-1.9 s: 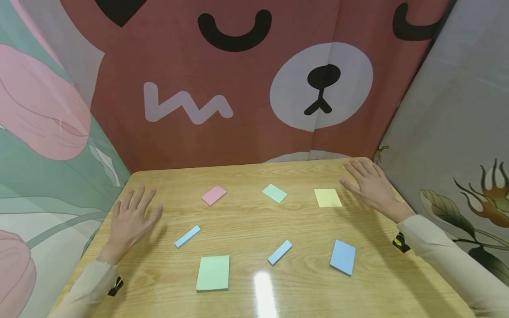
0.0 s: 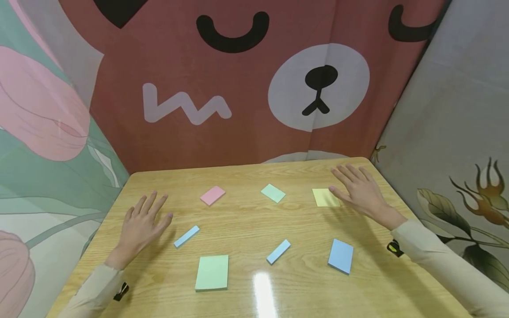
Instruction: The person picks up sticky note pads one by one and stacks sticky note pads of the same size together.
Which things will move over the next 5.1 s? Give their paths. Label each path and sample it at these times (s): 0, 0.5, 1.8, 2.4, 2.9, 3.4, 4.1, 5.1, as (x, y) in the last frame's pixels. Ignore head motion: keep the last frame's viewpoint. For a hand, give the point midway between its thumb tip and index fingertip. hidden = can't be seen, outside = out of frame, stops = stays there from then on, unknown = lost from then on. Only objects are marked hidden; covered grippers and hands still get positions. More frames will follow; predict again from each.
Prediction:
left hand: (170, 206) (171, 209) (177, 214) (178, 217) (179, 217) (179, 219) (182, 219) (184, 226)
right hand: (334, 179) (332, 181) (320, 200) (315, 210) (313, 214) (311, 216) (310, 220) (305, 229)

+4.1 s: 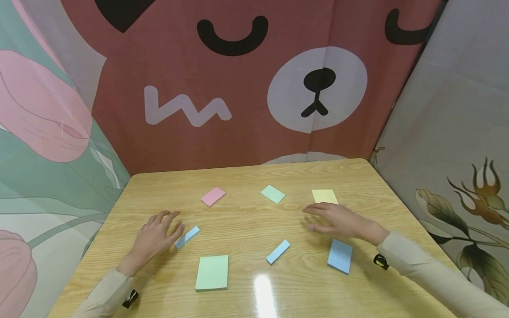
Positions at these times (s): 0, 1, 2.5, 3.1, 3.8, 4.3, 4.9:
left hand: (182, 220) (184, 226) (187, 231) (188, 233) (187, 238) stops
right hand: (309, 220) (305, 229) (297, 238) (295, 241) (290, 245) (287, 248) (285, 250)

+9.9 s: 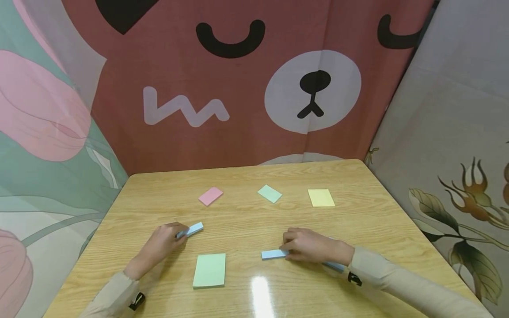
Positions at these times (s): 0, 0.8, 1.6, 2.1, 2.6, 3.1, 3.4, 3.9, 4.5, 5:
narrow light blue sticky note pad: (190, 231) (194, 229) (203, 231) (206, 233) (211, 233) (214, 233) (217, 233) (223, 232) (227, 232) (230, 233)
left hand: (189, 235) (192, 234) (202, 235) (205, 237) (209, 237) (212, 237) (215, 237) (221, 237) (227, 237) (229, 237)

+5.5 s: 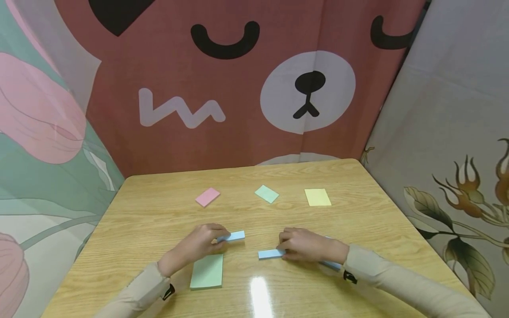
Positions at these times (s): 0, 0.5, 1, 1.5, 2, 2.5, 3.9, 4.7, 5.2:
narrow light blue sticky note pad: (231, 237) (236, 239) (241, 243) (246, 244) (252, 248) (256, 253) (260, 254) (265, 254) (267, 254)
left hand: (230, 241) (235, 243) (240, 247) (245, 249) (250, 253) (256, 258) stops

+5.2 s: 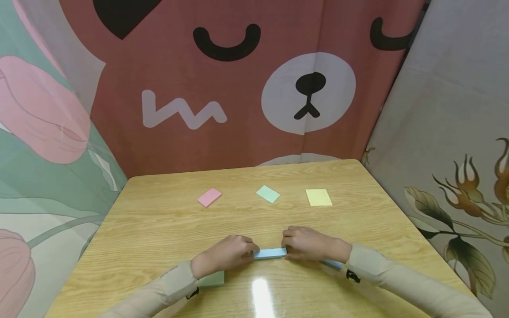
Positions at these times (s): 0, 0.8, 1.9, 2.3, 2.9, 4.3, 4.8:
left hand: (258, 257) (262, 257) (263, 255) (262, 255) (258, 253) (246, 253) (241, 254)
right hand: (286, 255) (287, 254) (288, 254) (288, 254) (289, 254) (302, 253) (301, 248)

